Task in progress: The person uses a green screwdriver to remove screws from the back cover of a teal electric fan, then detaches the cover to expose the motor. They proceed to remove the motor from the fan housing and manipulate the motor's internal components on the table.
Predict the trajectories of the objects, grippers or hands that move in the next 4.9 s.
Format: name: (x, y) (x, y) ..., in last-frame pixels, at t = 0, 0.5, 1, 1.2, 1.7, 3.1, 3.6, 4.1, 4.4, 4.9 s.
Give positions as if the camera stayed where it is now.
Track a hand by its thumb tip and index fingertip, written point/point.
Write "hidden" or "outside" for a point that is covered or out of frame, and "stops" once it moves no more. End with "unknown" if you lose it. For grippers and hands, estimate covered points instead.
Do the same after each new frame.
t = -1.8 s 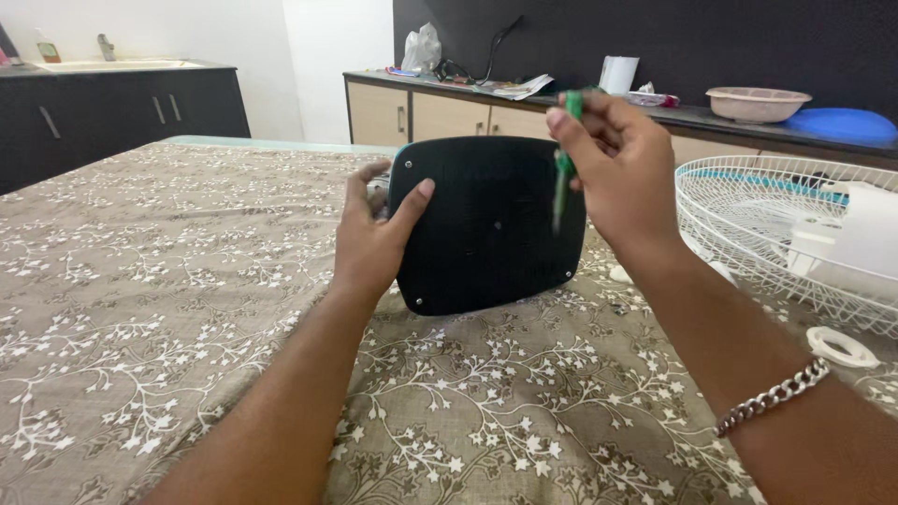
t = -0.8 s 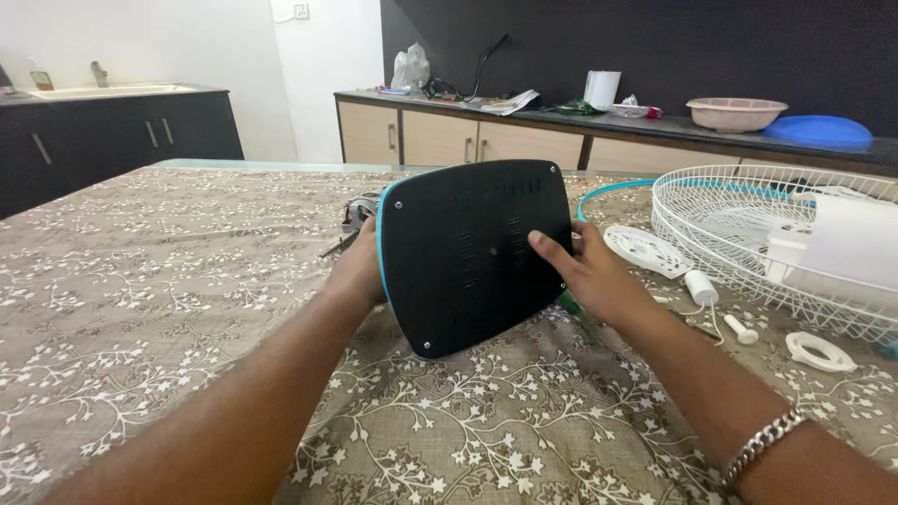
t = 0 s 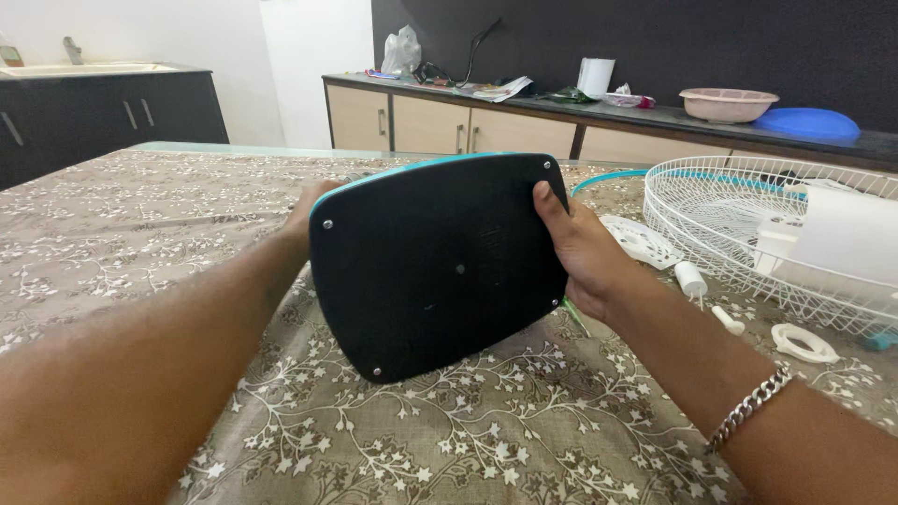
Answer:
teal fan base with black bottom: (442, 265) (405, 296) (410, 290) (411, 287) (416, 289) (353, 296) (211, 299) (205, 291) (220, 298) (237, 298)
metal fan motor: (349, 190) (348, 184) (324, 184) (324, 184) (324, 184) (324, 184) (324, 184) (324, 184) (324, 184) (305, 202)
left hand: (366, 208)/(370, 209) (298, 200)/(286, 184) (289, 221)/(289, 222) (288, 222)/(297, 226) (327, 262)/(320, 240) (247, 252)/(259, 227) (40, 179)/(110, 209) (9, 192)/(125, 210) (43, 225)/(141, 232) (49, 216)/(154, 224)
right hand: (543, 185)/(506, 197) (517, 215)/(475, 227) (553, 223)/(495, 232) (568, 221)/(483, 241) (575, 224)/(501, 241) (555, 179)/(454, 226) (480, 246)/(468, 258) (436, 246)/(441, 256) (400, 201)/(411, 211) (349, 199)/(373, 176)

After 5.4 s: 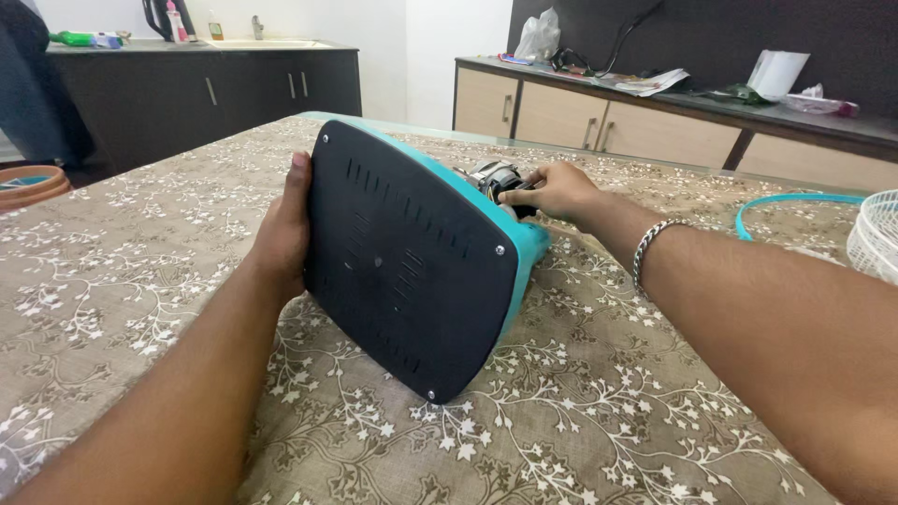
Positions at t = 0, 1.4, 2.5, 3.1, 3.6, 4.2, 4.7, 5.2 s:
teal fan base with black bottom: (414, 260) (388, 247) (448, 248) (434, 211) (453, 193) stops
metal fan motor: (505, 188) (552, 185) (714, 261) (730, 284) (730, 279) (702, 272) (717, 289) (721, 299)
left hand: (294, 154)/(353, 178) (285, 135)/(361, 151) (573, 58)/(531, 54) (566, 347)/(597, 289) (669, 317)/(621, 255) (635, 269)/(614, 246) (649, 266)/(630, 249) (701, 309)/(641, 246)
right hand: (504, 202)/(522, 196) (545, 166)/(584, 155) (633, 238)/(717, 237) (677, 259)/(718, 260) (728, 280)/(738, 283) (854, 362)/(860, 351) (791, 334)/(821, 316) (790, 320)/(836, 320)

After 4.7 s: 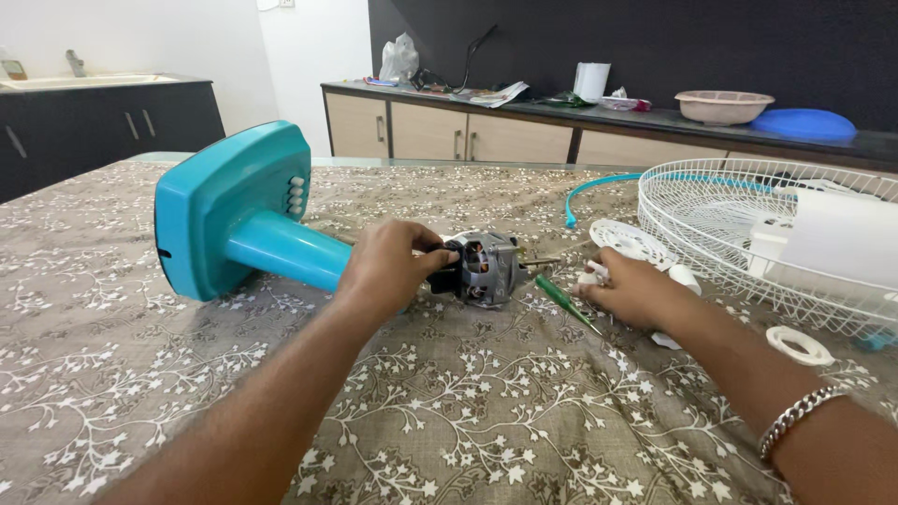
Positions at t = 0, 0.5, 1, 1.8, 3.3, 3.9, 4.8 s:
metal fan motor: (481, 268) (480, 276) (492, 276) (486, 292) stops
white plastic gear shaft: (596, 269) (595, 265) (543, 228) (593, 286) (508, 270) (503, 274) (507, 249)
small white plastic gear: (586, 281) (590, 277) (553, 266) (468, 239) (482, 263) (479, 266) (466, 246)
left hand: (451, 259)/(437, 248) (486, 287)/(441, 243) (501, 312)/(469, 235) (464, 258)/(462, 227) (484, 281)/(490, 242) (477, 279)/(484, 251) (466, 260)/(466, 230)
right hand: (578, 292)/(598, 273) (576, 281)/(607, 273) (518, 214)/(510, 243) (561, 231)/(532, 260) (526, 250)/(516, 260) (512, 264)/(509, 261) (525, 248)/(518, 240)

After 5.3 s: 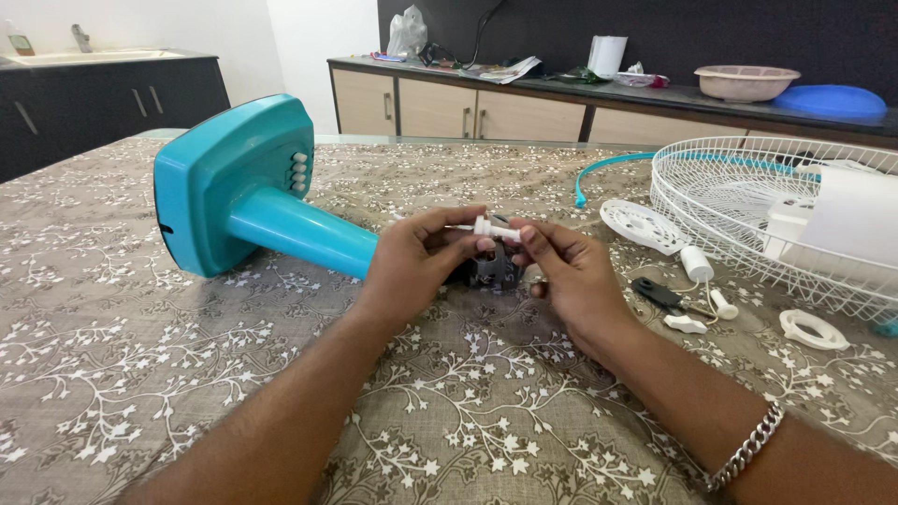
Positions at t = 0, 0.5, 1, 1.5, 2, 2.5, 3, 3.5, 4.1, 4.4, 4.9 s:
metal fan motor: (494, 264) (494, 264) (494, 264) (494, 264) (493, 237) (493, 234) (493, 232) (495, 231) (494, 234) (491, 236) (482, 235)
white plastic gear shaft: (494, 231) (480, 233) (498, 221) (482, 243) (464, 259) (473, 249) (468, 250) (470, 248) (465, 251) stops
small white plastic gear: (483, 227) (489, 233) (499, 228) (487, 250) (474, 265) (480, 253) (469, 251) (474, 251) (465, 253) (458, 251) (456, 249)
left hand: (480, 245)/(485, 214) (483, 249)/(486, 221) (486, 244)/(502, 208) (448, 277)/(439, 212) (456, 272)/(452, 228) (459, 263)/(448, 229) (459, 271)/(450, 232) (457, 272)/(453, 232) (456, 276)/(457, 237) (459, 284)/(439, 224) (466, 283)/(435, 234)
right hand: (528, 237)/(511, 230) (525, 241)/(508, 239) (504, 261)/(511, 208) (498, 269)/(490, 234) (490, 280)/(482, 254) (496, 270)/(493, 255) (480, 269)/(480, 257) (484, 271)/(482, 256) (476, 272)/(477, 263) (475, 274)/(464, 250) (469, 265)/(480, 258)

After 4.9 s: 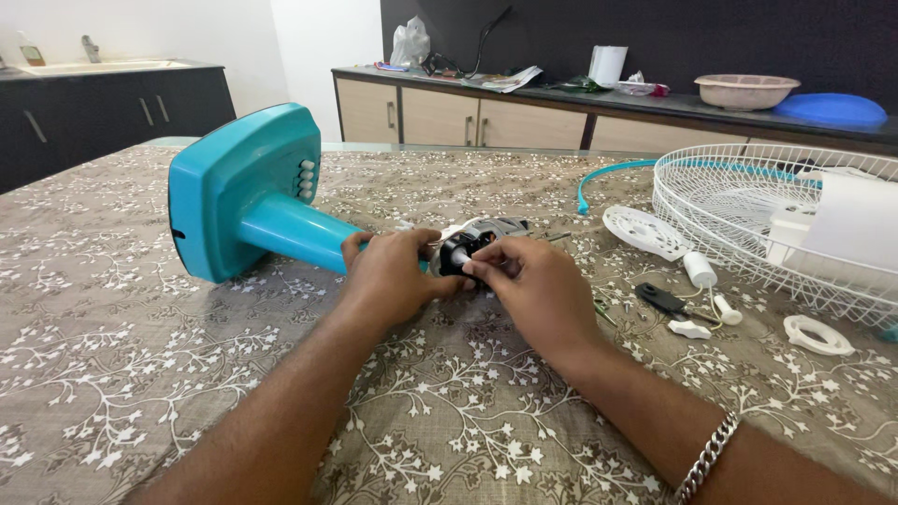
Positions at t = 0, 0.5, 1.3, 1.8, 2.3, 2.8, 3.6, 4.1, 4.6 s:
metal fan motor: (483, 243) (490, 254) (493, 251) (491, 252) (486, 251) (484, 251) (499, 247) stops
black plastic gearbox cover: (659, 299) (659, 299) (660, 306) (621, 239) (468, 261) (464, 261) (457, 253) (461, 257) (466, 256)
left hand: (469, 290)/(438, 242) (476, 261)/(448, 241) (473, 260)/(447, 234) (475, 302)/(442, 224) (464, 308)/(462, 229) (466, 294)/(459, 240) (471, 264)/(468, 235) stops
right hand: (471, 272)/(483, 265) (513, 244)/(523, 256) (634, 300)/(637, 285) (625, 225)/(621, 228) (490, 254)/(475, 238) (479, 260)/(488, 244) (618, 242)/(623, 241) (629, 290)/(628, 283) (625, 311)/(617, 305)

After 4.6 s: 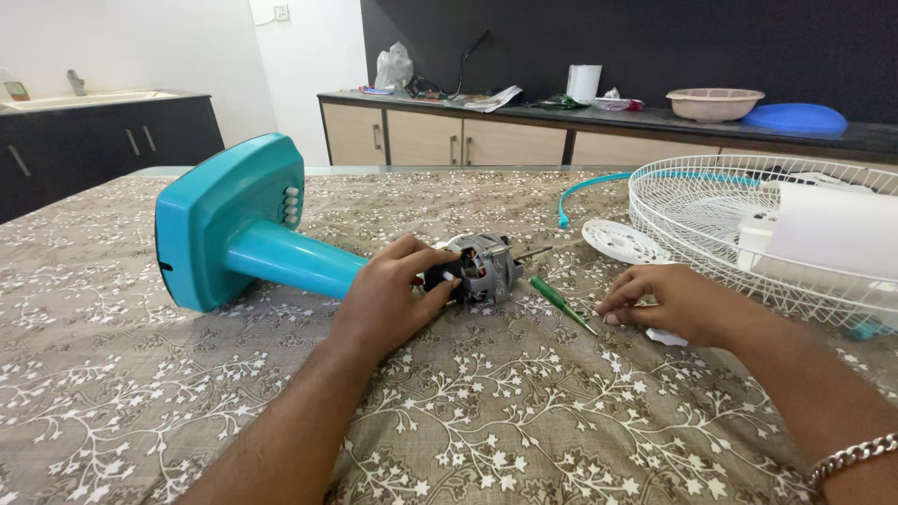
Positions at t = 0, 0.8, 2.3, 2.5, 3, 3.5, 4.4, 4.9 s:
left hand: (454, 287)/(454, 256) (456, 314)/(455, 253) (451, 289)/(455, 254) (451, 288)/(454, 255) (447, 289)/(455, 254) (441, 286)/(453, 257) (444, 318)/(459, 254) (440, 316)/(459, 250)
right hand: (603, 323)/(596, 317) (603, 306)/(603, 312) (589, 308)/(595, 310) (586, 309)/(598, 315) (531, 260)/(535, 268) (456, 310)/(456, 301) stops

